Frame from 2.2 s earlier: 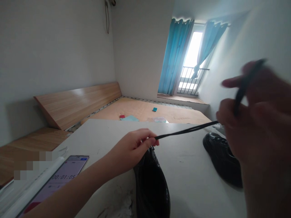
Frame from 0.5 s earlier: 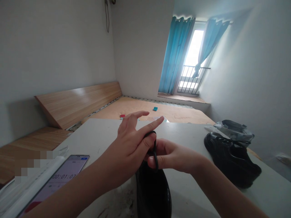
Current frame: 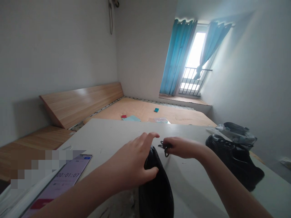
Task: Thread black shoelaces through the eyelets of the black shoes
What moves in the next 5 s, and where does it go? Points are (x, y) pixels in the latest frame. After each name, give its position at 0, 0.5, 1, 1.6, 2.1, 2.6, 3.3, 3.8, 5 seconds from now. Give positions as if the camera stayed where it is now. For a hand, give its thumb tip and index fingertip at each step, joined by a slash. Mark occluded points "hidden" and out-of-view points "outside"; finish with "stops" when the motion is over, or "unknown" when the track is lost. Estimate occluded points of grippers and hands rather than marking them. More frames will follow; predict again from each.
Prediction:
black leather shoe: (156, 183) (153, 183) (146, 183) (147, 183) (155, 184) (152, 186) stops
black shoelace: (165, 148) (165, 150) (165, 150) (165, 150) (165, 150) (165, 150) (165, 150) hidden (185, 116)
black insole: hidden hidden hidden hidden (172, 138) (153, 155) (154, 159) (155, 157) (157, 158)
left hand: (155, 169)/(159, 137) (148, 155)/(151, 156) (148, 154)/(155, 152) (149, 154)/(155, 153) (149, 166)/(151, 165) (138, 149)/(139, 142) (137, 160)/(143, 161) (137, 157)/(149, 152) (134, 161)/(151, 155)
right hand: (167, 149)/(165, 147) (158, 181)/(154, 189) (147, 181)/(139, 165) (154, 170)/(148, 169) (187, 115)/(187, 121) (157, 154)/(152, 155) (159, 164)/(152, 158) (152, 150)/(150, 158) (180, 115)/(169, 119)

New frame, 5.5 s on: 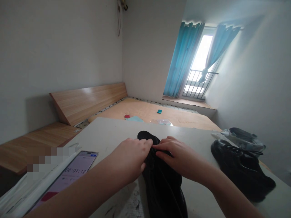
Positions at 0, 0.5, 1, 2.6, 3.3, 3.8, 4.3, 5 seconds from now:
black leather shoe: (160, 188) (160, 188) (132, 142) (118, 121) stops
black leather shoe: (242, 170) (242, 170) (242, 170) (243, 167) (206, 184) (201, 183) (201, 184) (200, 186)
black shoelace: (155, 147) (160, 152) (143, 135) (138, 116) stops
black shoelace: (239, 150) (239, 150) (239, 150) (239, 150) (239, 150) (189, 157) (185, 162) (195, 156)
black insole: (165, 163) (165, 161) (131, 126) (113, 113) stops
left hand: (144, 162)/(150, 152) (148, 165)/(153, 167) (124, 131)/(124, 130) (171, 198)/(185, 173) (183, 192)/(196, 172) outside/(193, 207) unknown
right hand: (157, 154)/(153, 154) (169, 146)/(162, 151) (175, 133)/(169, 139) (250, 180)/(255, 173) outside/(212, 193) (196, 152)/(194, 156) (196, 159)/(194, 160) (206, 143)/(203, 147)

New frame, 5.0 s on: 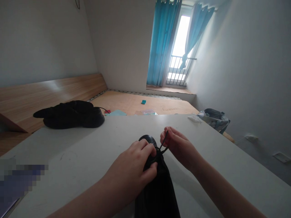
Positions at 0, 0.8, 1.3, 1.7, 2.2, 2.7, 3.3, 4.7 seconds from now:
black leather shoe: (157, 180) (153, 182) (156, 183) (156, 181) (154, 184) (160, 175) (155, 182) (152, 181)
black shoelace: (163, 144) (147, 132) (156, 159) (179, 158) (162, 156) (162, 167) (169, 150) (162, 151)
left hand: (154, 164)/(155, 162) (155, 140)/(143, 167) (150, 161)/(151, 165) (146, 166)/(152, 164) (161, 160)/(156, 174) (157, 183)/(142, 209) (158, 160)/(155, 167) (144, 158)/(140, 168)
right hand: (167, 129)/(166, 135) (163, 142)/(158, 145) (156, 163)/(164, 172) (211, 133)/(212, 155) (158, 151)/(162, 156) (157, 156)/(160, 162) (173, 135)/(170, 144) (158, 147)/(163, 153)

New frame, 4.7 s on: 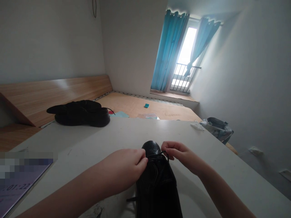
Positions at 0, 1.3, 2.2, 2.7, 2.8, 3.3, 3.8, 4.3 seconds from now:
black shoelace: (165, 155) (165, 143) (133, 135) (163, 151) (167, 147) (166, 132) (164, 153) (152, 158)
left hand: (149, 159)/(145, 169) (155, 139)/(153, 153) (130, 124)/(128, 124) (155, 150)/(159, 147) (156, 153)/(160, 152) (152, 133)/(153, 145) (154, 146)/(155, 156) (157, 149)/(154, 155)
right hand: (163, 150)/(167, 157) (170, 135)/(174, 148) (160, 149)/(161, 153) (173, 154)/(169, 152) (175, 150)/(172, 144) (176, 131)/(174, 140) (179, 141)/(171, 151) (161, 155)/(165, 161)

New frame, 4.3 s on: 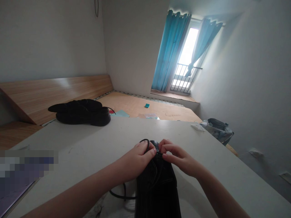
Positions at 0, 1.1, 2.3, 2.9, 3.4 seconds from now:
black leather shoe: (157, 182) (157, 183) (157, 183) (157, 183) (163, 185)
black shoelace: (152, 157) (178, 129) (149, 120) (185, 175) (168, 157)
left hand: (157, 149)/(154, 154) (140, 138)/(149, 129) (138, 116)/(140, 126) (181, 186)/(190, 184) (155, 181)/(160, 171)
right hand: (161, 154)/(165, 161) (192, 126)/(192, 138) (171, 137)/(164, 135) (166, 176)/(159, 167) (174, 163)/(174, 165)

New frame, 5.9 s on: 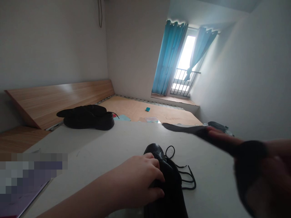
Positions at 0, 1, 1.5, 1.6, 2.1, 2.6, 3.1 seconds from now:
black leather shoe: (167, 185) (156, 196) (156, 201) (156, 200) (156, 202) (156, 193) (156, 193)
black shoelace: (182, 170) (182, 170) (182, 170) (185, 173) (183, 172) (182, 162) (208, 134)
black insole: (218, 140) (164, 168) (168, 178) stops
left hand: (163, 196)/(167, 187) (160, 177)/(158, 179) (163, 181)/(158, 180) (162, 182)/(157, 180) (162, 180)/(161, 171) outside/(161, 165) outside/(161, 164)
right hand: (221, 160)/(209, 156) (172, 199)/(163, 203) (172, 157)/(167, 150) (174, 158)/(172, 159) (182, 183)/(177, 159) (184, 167)/(187, 174) (210, 134)/(220, 158)

